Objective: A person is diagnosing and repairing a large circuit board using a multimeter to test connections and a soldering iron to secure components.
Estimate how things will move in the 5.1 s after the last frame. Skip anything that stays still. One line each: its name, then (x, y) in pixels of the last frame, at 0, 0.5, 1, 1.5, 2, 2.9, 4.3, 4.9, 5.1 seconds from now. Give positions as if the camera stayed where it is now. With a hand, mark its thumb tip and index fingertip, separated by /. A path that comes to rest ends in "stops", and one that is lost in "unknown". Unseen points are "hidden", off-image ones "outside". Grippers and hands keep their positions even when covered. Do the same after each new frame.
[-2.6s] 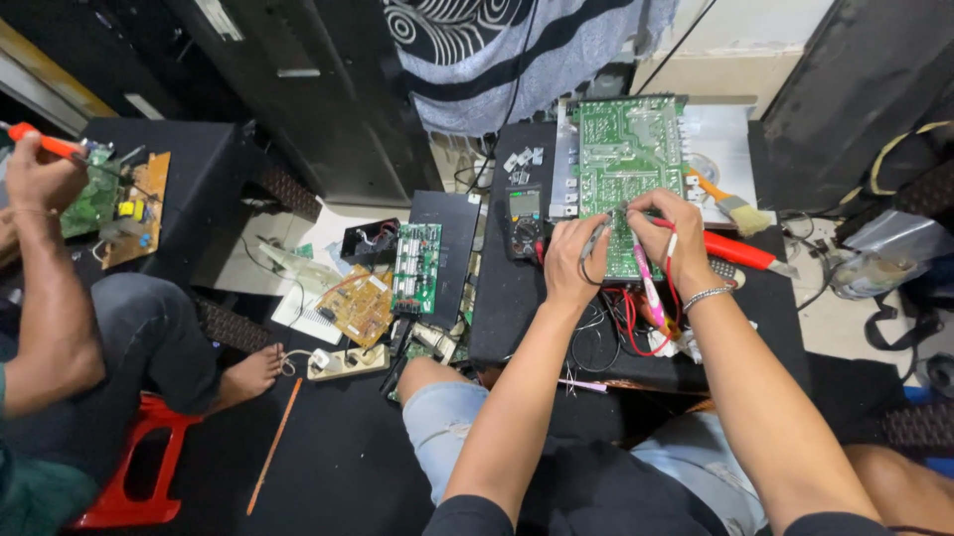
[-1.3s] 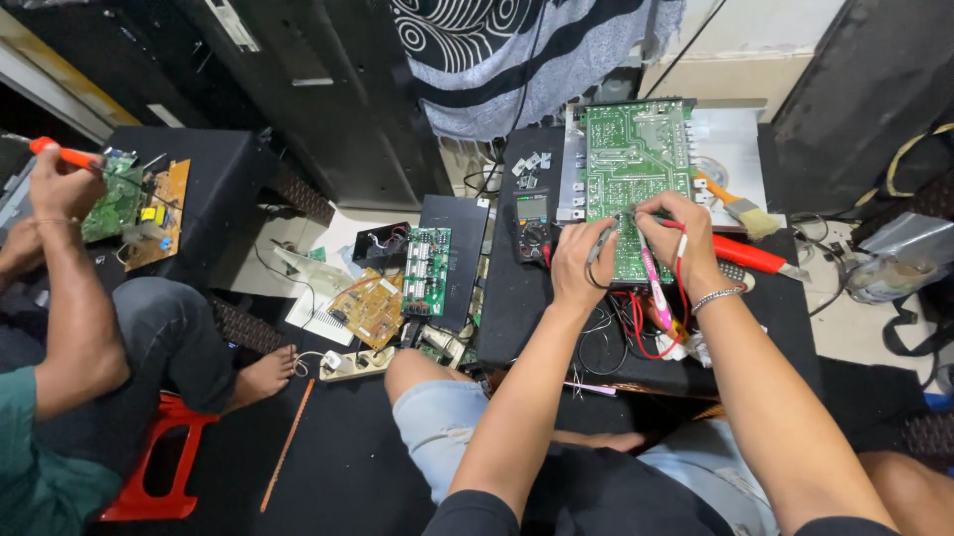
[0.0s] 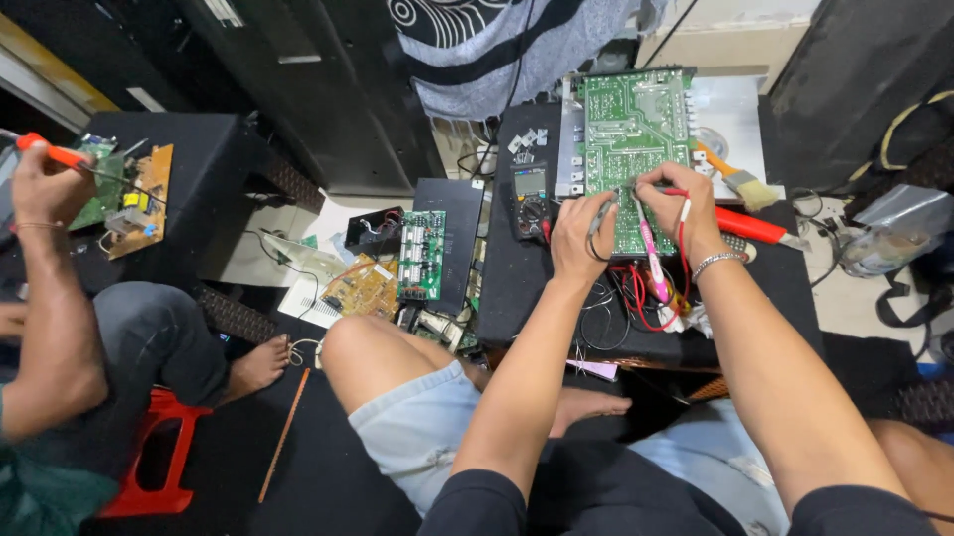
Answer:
grey multimeter probe with black lead: (601, 216) (603, 218) (605, 214) (603, 217) (601, 215) (594, 229) (678, 152) (570, 214) (565, 247)
multimeter probe with red lead: (663, 189) (667, 191) (668, 188) (665, 172) (669, 184) (668, 174) (714, 153) (652, 198) (700, 142)
left hand: (615, 208)/(613, 198) (616, 210)/(615, 201) (616, 207)/(614, 199) (615, 207)/(614, 197) (615, 207)/(614, 196) (608, 196)/(613, 176) (537, 323)/(561, 317) (598, 200)/(604, 188) (582, 220)/(587, 207)
right hand: (636, 186)/(638, 181) (641, 190)/(640, 184) (639, 186)/(641, 180) (637, 180)/(639, 180) (639, 181)/(637, 176) (656, 177)/(651, 159) (695, 147)/(688, 128) (615, 193)/(605, 182) (679, 127)/(664, 113)

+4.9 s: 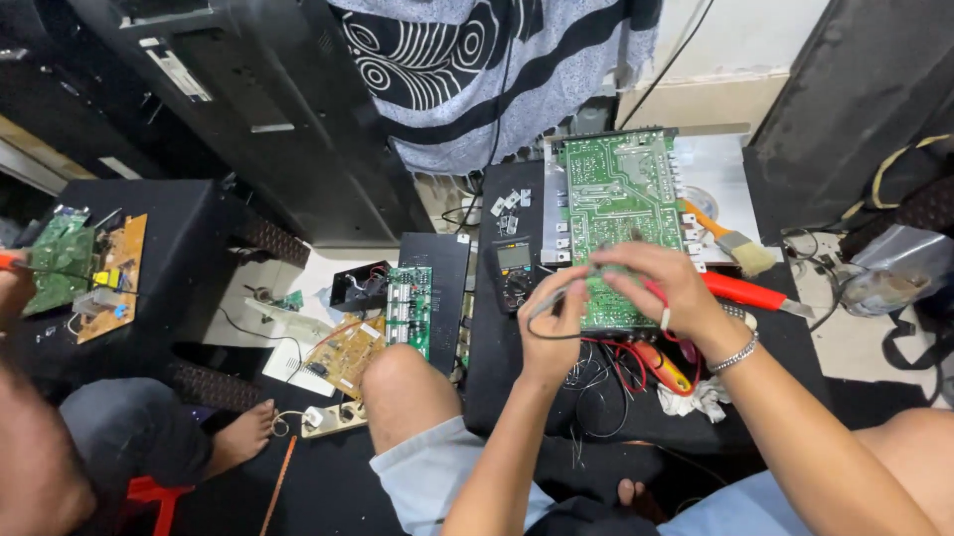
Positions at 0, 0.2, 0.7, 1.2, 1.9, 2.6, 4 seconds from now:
grey multimeter probe with black lead: (555, 298) (552, 332) (574, 338) stops
multimeter probe with red lead: (641, 280) (687, 214) (652, 219) (655, 219) (646, 232) (645, 232) (653, 222)
left hand: (583, 282)/(588, 270) (568, 302)/(572, 288) (587, 316)/(589, 302) stops
right hand: (601, 275)/(589, 263) (664, 199)/(647, 183) (621, 219)/(617, 209) (625, 222)/(621, 213) (614, 229)/(612, 227) (615, 227)/(615, 226) (622, 225)/(618, 218)

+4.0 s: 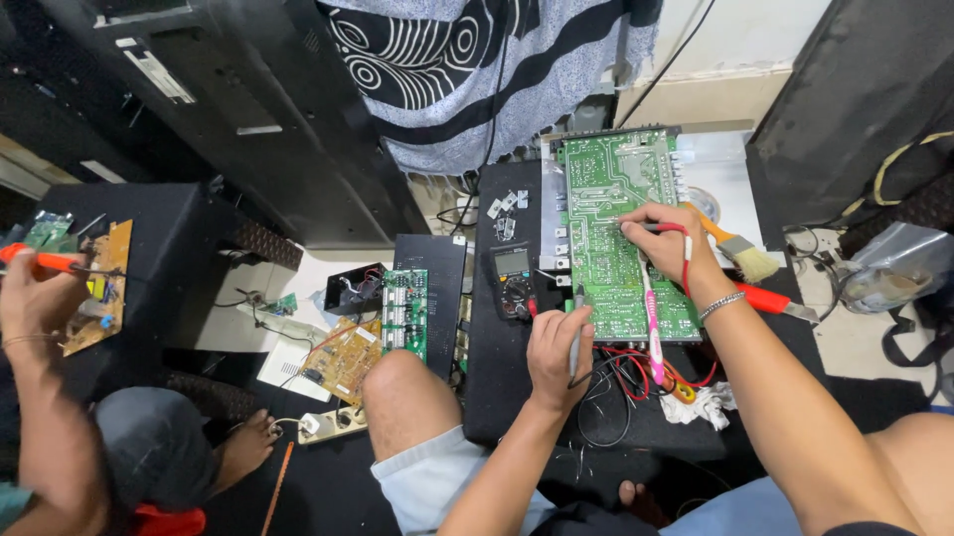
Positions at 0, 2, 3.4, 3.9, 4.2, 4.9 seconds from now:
grey multimeter probe with black lead: (575, 345) (648, 262) (640, 260) (638, 264) (598, 297) (602, 332)
multimeter probe with red lead: (656, 226) (678, 279) (681, 279) (679, 276) (649, 301) (707, 224)
right hand: (624, 230)/(620, 223) (672, 261)/(654, 248) (672, 261)/(649, 249) (666, 262)/(645, 249) (628, 285)/(613, 270) (668, 217)/(670, 204)

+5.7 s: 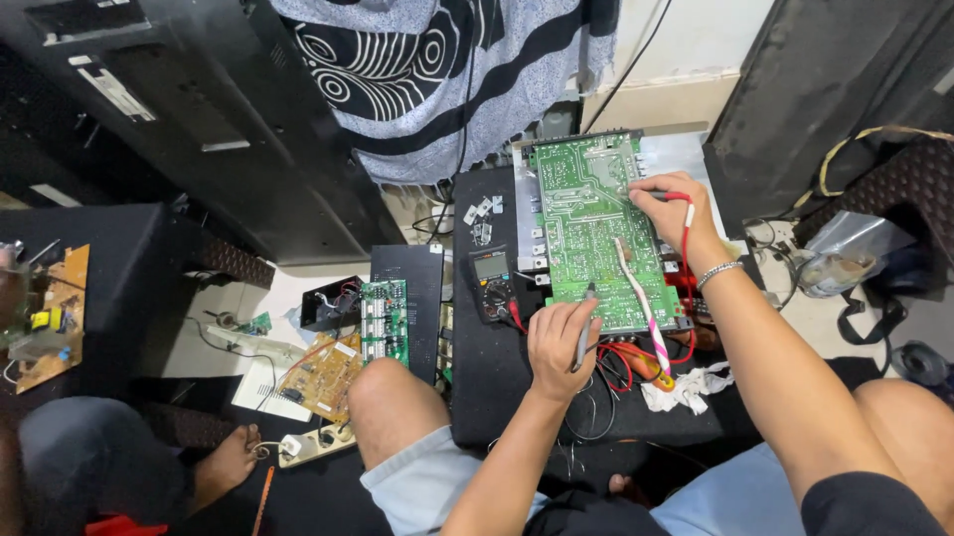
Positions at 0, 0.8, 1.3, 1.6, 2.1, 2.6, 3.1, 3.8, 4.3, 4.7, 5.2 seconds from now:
multimeter probe with red lead: (663, 195) (650, 200) (642, 202) (671, 190) (660, 193) stops
right hand: (633, 196)/(632, 186) (623, 196)/(622, 165) (622, 197)/(614, 170) (647, 182)/(632, 175) (629, 197)/(627, 189) stops

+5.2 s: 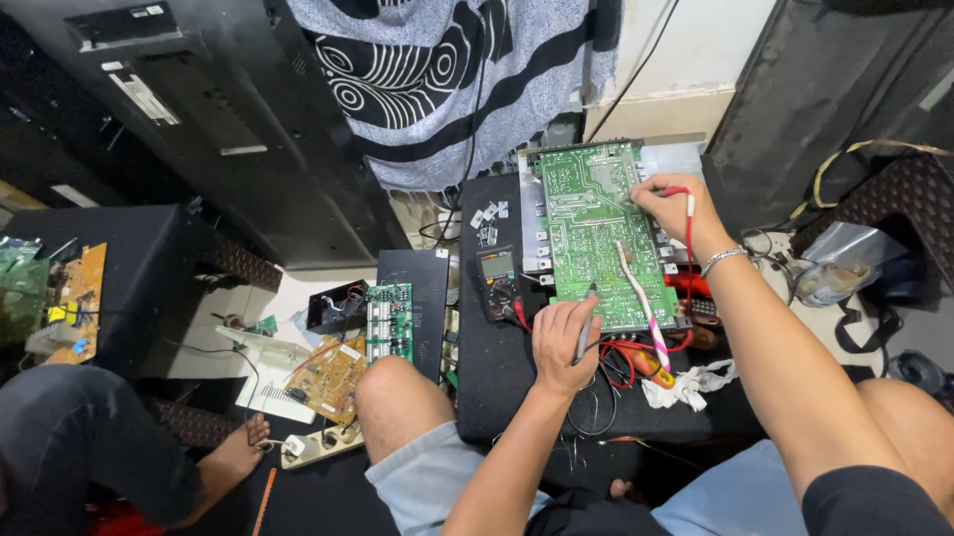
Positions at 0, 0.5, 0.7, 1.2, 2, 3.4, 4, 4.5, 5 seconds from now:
multimeter probe with red lead: (663, 192) (662, 195) (667, 194) (672, 197) (687, 199) (685, 221) (685, 222) stops
right hand: (631, 200)/(628, 196) (632, 202)/(630, 198) (637, 202)/(634, 198) (642, 206)/(638, 203) (665, 189)/(655, 191) (658, 224)/(654, 212) stops

